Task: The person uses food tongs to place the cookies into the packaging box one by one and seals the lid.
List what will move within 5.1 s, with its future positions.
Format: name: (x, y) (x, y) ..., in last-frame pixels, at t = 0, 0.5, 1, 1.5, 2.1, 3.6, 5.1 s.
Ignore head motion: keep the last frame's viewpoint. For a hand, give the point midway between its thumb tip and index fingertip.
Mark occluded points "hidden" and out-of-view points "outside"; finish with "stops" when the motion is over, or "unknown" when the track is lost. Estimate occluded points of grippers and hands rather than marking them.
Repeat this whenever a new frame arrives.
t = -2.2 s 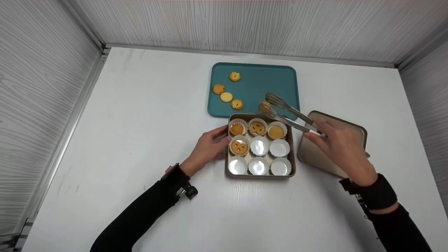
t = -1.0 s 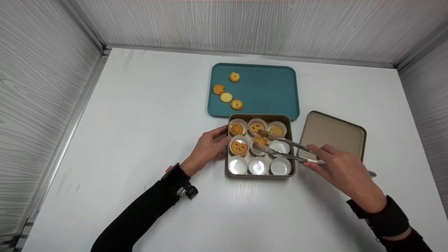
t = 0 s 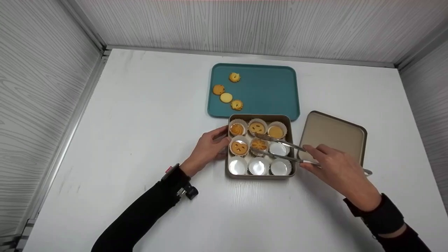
metal food tongs with white grips: (302, 155) (302, 154) (302, 134) (286, 111) (275, 106) (291, 108) (317, 124)
yellow swirl butter cookie: (237, 105) (237, 105) (237, 105) (237, 105) (237, 104) (253, 98) (275, 106)
right hand: (299, 155) (300, 153) (302, 134) (284, 110) (272, 106) (287, 109) (320, 126)

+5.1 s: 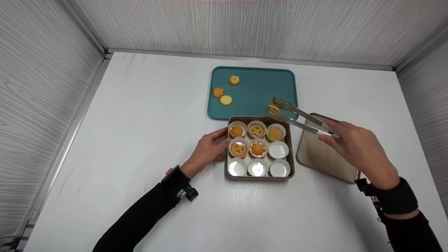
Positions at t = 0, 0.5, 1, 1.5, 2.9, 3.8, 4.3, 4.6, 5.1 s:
metal food tongs with white grips: (315, 126) (328, 141) (329, 153) (330, 158) (322, 158) (302, 129) (285, 108) (279, 100) (269, 90)
yellow swirl butter cookie: (274, 109) (279, 122) (278, 136) (280, 145) (276, 151) stops
right hand: (318, 128) (329, 143) (330, 153) (331, 158) (322, 158) (305, 129) (287, 109) (279, 99) (267, 89)

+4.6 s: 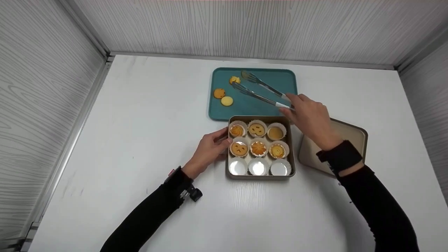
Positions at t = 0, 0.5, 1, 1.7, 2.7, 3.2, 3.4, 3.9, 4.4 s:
metal food tongs with white grips: (279, 100) (270, 90) (270, 90) (271, 92) (285, 101) (292, 115) (295, 121) (298, 138) (293, 152)
yellow swirl butter cookie: (235, 80) (235, 80) (235, 80) (238, 80) (248, 85) (252, 95) (253, 101) (252, 118) (249, 136)
right hand: (280, 99) (267, 89) (267, 90) (269, 94) (281, 103) (291, 115) (294, 123) (299, 139) (297, 153)

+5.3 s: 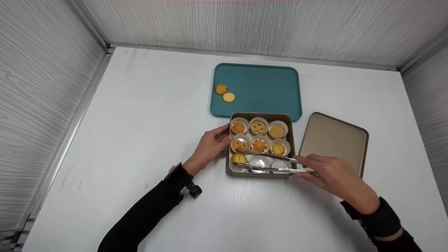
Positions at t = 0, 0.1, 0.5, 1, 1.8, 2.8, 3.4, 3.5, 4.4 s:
metal food tongs with white grips: (289, 165) (288, 166) (287, 165) (287, 165) (290, 133) (265, 107) (267, 106) (268, 106) (288, 106)
smooth pale yellow round cookie: (229, 97) (229, 97) (229, 97) (229, 97) (229, 97) (229, 97) (232, 97) (234, 97) (251, 94)
right hand: (292, 164) (291, 164) (289, 164) (290, 164) (292, 133) (265, 110) (266, 110) (269, 111) (286, 109)

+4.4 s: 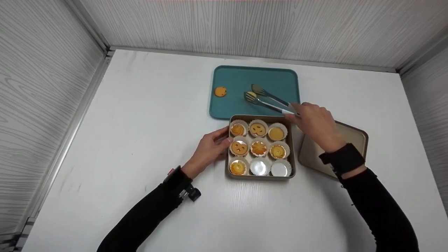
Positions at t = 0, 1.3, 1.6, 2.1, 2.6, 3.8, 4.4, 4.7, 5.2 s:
metal food tongs with white grips: (287, 109) (311, 126) (315, 137) (315, 153) (315, 164) (308, 151) (284, 109) (273, 103) (259, 101)
smooth pale yellow round cookie: (251, 96) (265, 105) (264, 117) (262, 142) (261, 162) (259, 167) stops
right hand: (286, 111) (314, 128) (317, 138) (318, 154) (318, 164) (309, 150) (287, 110) (277, 108) (262, 106)

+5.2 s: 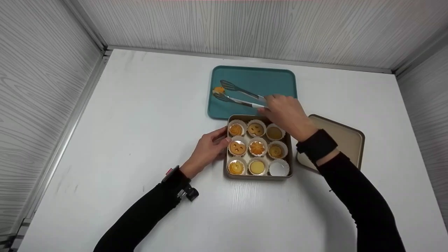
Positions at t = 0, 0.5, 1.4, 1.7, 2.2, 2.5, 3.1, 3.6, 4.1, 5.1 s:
metal food tongs with white grips: (258, 102) (255, 100) (273, 105) (287, 108) (294, 113) (294, 114) (296, 115) (305, 116) (317, 124) (335, 157)
golden brown round cookie: (218, 91) (218, 91) (236, 95) (248, 96) (255, 99) (255, 99) (257, 99) (263, 96) (271, 104) (278, 151)
right hand: (261, 106) (257, 105) (275, 110) (289, 115) (296, 119) (296, 119) (297, 121) (306, 122) (320, 127) (344, 159)

